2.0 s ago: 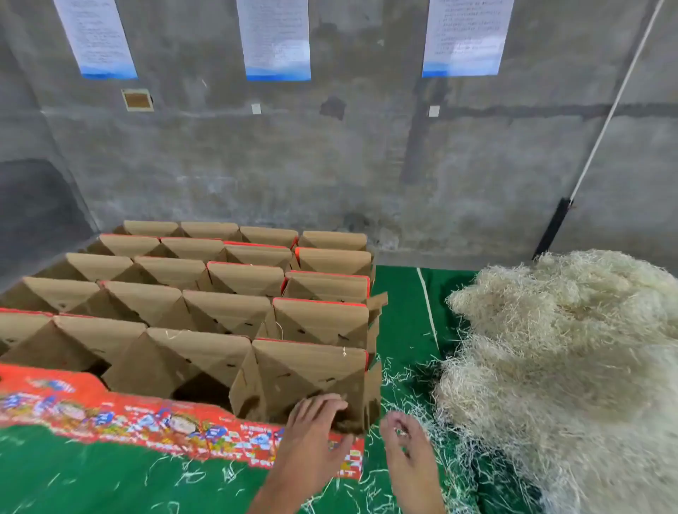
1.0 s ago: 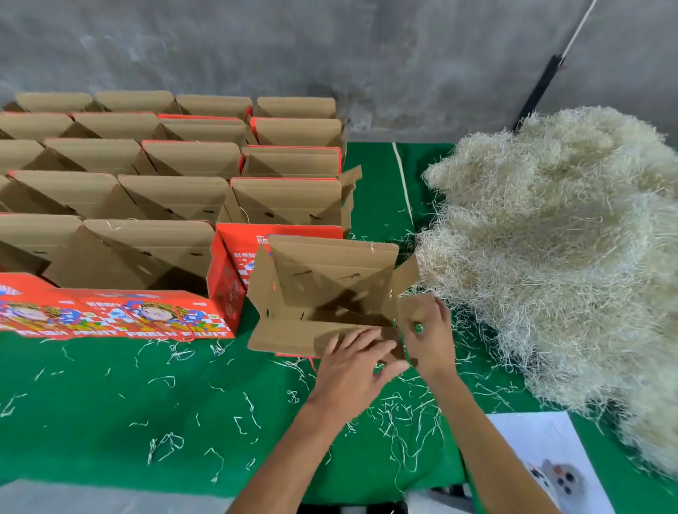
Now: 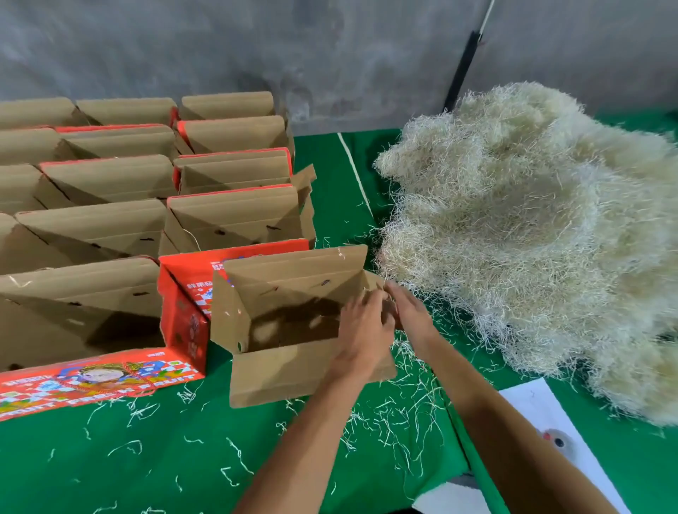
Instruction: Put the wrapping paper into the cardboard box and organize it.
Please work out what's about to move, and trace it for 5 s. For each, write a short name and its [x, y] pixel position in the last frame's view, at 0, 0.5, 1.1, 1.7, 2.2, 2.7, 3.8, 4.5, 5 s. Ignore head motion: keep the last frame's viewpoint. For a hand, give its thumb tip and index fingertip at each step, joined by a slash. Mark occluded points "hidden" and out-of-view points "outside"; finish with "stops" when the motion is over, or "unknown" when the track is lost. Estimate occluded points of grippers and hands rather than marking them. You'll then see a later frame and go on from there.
bunch of shredded paper: hidden hidden [486, 213] [289, 261] [296, 279] [304, 288] [316, 308] [303, 295] [305, 298]
left hand: [393, 316]/[386, 298] [525, 251]/[508, 218] [495, 180]/[491, 191] [258, 225]/[290, 231] [226, 260]/[230, 262] [234, 242]/[216, 271] [266, 274]/[270, 291] [289, 294]/[289, 293] [270, 269]/[273, 291]
right hand: [385, 283]/[376, 289] [540, 212]/[572, 188] [482, 183]/[491, 155] [329, 223]/[317, 223] [355, 224]/[354, 257] [342, 233]/[349, 267] [350, 286]/[342, 286] [337, 270]/[334, 271] [331, 253]/[333, 286]

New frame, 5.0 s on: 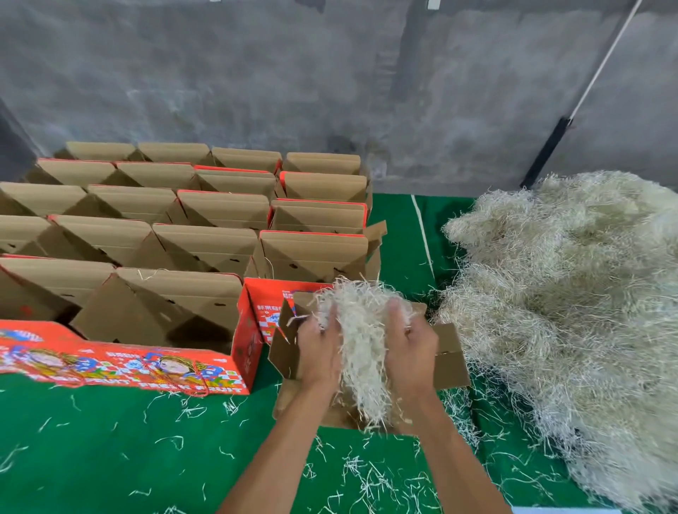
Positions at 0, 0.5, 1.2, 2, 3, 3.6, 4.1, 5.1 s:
bunch of shredded paper: [362, 339] [369, 336] [353, 345] [370, 338] [367, 339] [370, 357] [359, 372] [352, 372]
left hand: [336, 306]/[334, 326] [288, 296]/[297, 308] [318, 308]/[329, 315] [368, 328]/[359, 315] [304, 319]/[300, 329] [333, 331]/[332, 324] [334, 382]/[344, 373] [317, 386]/[317, 379]
right hand: [394, 303]/[390, 334] [464, 299]/[437, 323] [406, 311]/[399, 322] [399, 335]/[400, 341] [427, 307]/[445, 319] [399, 325]/[399, 327] [380, 378]/[381, 377] [364, 388]/[370, 369]

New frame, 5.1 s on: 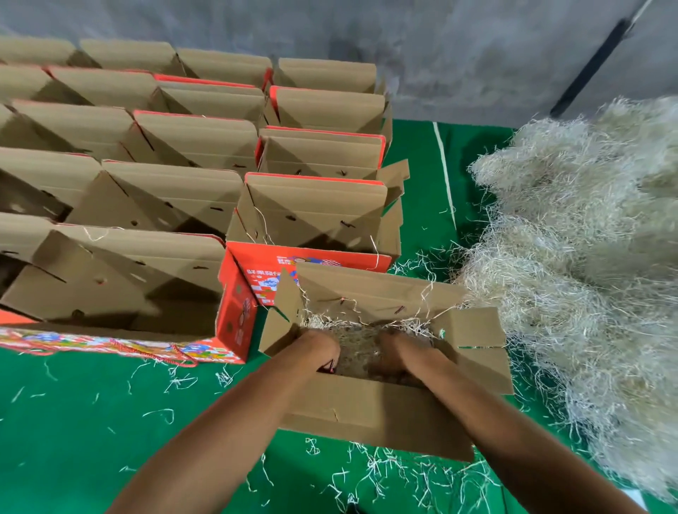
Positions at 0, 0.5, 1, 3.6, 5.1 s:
bunch of shredded paper: [360, 344] [374, 343] [366, 353] [362, 350] [395, 362]
left hand: [320, 360]/[320, 349] [347, 361]/[346, 359] [342, 342]/[338, 338] [331, 367]/[321, 373] [358, 349]/[351, 340]
right hand: [375, 364]/[380, 340] [390, 372]/[398, 355] [404, 371]/[401, 364] [395, 345]/[396, 338] [447, 338]/[451, 342]

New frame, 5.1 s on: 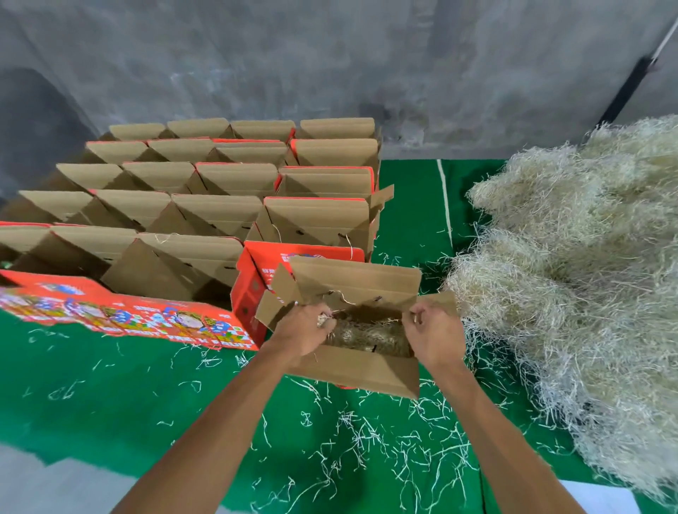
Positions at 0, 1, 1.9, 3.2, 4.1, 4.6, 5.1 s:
red printed cardboard box: [355, 326] [340, 319] [259, 371] [168, 354] stops
red printed cardboard box: [180, 291] [180, 291] [180, 291] [175, 283] [330, 311] [375, 323] [368, 327]
bunch of shredded paper: [366, 334] [343, 328] [254, 369] [141, 359] stops
left hand: [334, 320]/[332, 316] [368, 383]/[375, 354] [226, 399]/[236, 405] [191, 309]/[207, 288] [402, 325]/[376, 325] [457, 346]/[439, 356] [442, 342]/[424, 358]
right hand: [406, 313]/[412, 318] [391, 297]/[401, 267] [296, 327]/[304, 337] [237, 304]/[232, 309] [415, 320]/[412, 339] [473, 345]/[487, 294] [451, 332]/[436, 332]

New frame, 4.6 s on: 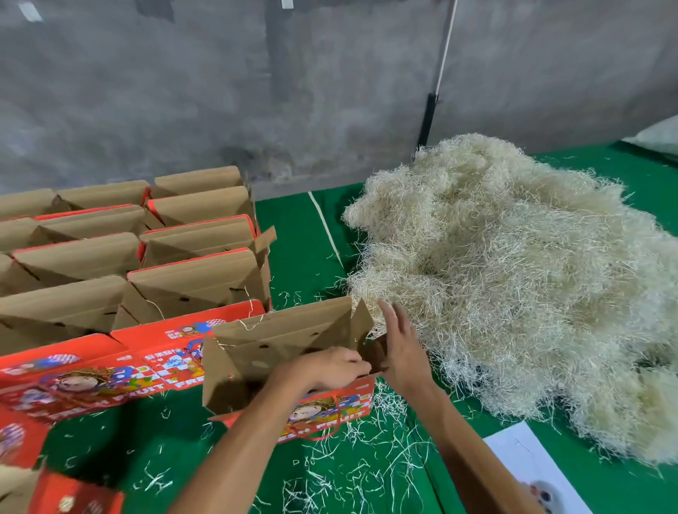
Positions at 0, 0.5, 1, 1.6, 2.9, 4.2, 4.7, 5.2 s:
bunch of shredded paper: hidden hidden [386, 280] [368, 271] [267, 281] [274, 320] [272, 327] [272, 341]
left hand: [372, 362]/[360, 378] [359, 363]/[348, 385] [405, 308]/[401, 296] [381, 278]/[384, 266] [276, 343]/[286, 328] [264, 300]/[239, 310] [241, 315]/[216, 320] [240, 323]/[234, 329]
right hand: [384, 354]/[382, 306] [364, 350]/[352, 354] [390, 300]/[409, 270] [385, 281]/[381, 274] [287, 302]/[281, 301] [285, 304]/[284, 313] [305, 285]/[300, 323] [278, 322]/[294, 327]

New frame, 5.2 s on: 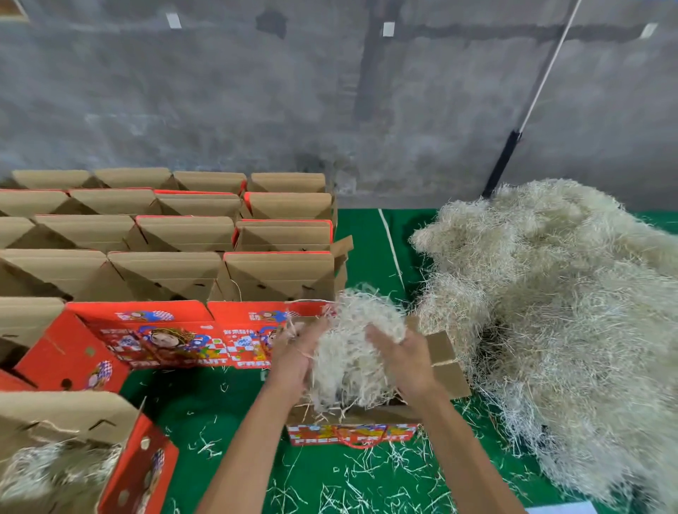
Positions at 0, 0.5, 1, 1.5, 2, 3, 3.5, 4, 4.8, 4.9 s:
bunch of shredded paper: [353, 344] [352, 335] [357, 344] [349, 350] [353, 354] [354, 383] [341, 377] [352, 398] [348, 400] [344, 399]
left hand: [331, 320]/[318, 325] [333, 370]/[335, 360] [323, 342]/[314, 329] [297, 342]/[291, 344] [316, 329]/[306, 337] [343, 384]/[339, 373] [320, 402]/[327, 395] [312, 408]/[317, 393] [318, 413]/[324, 400] [324, 412]/[333, 402]
right hand: [368, 328]/[373, 336] [358, 327]/[377, 319] [413, 312]/[387, 338] [414, 316]/[410, 355] [394, 317]/[399, 348] [376, 374]/[372, 382] [355, 401]/[349, 395] [391, 400]/[394, 403] [374, 391]/[369, 388] [365, 398]/[355, 393]

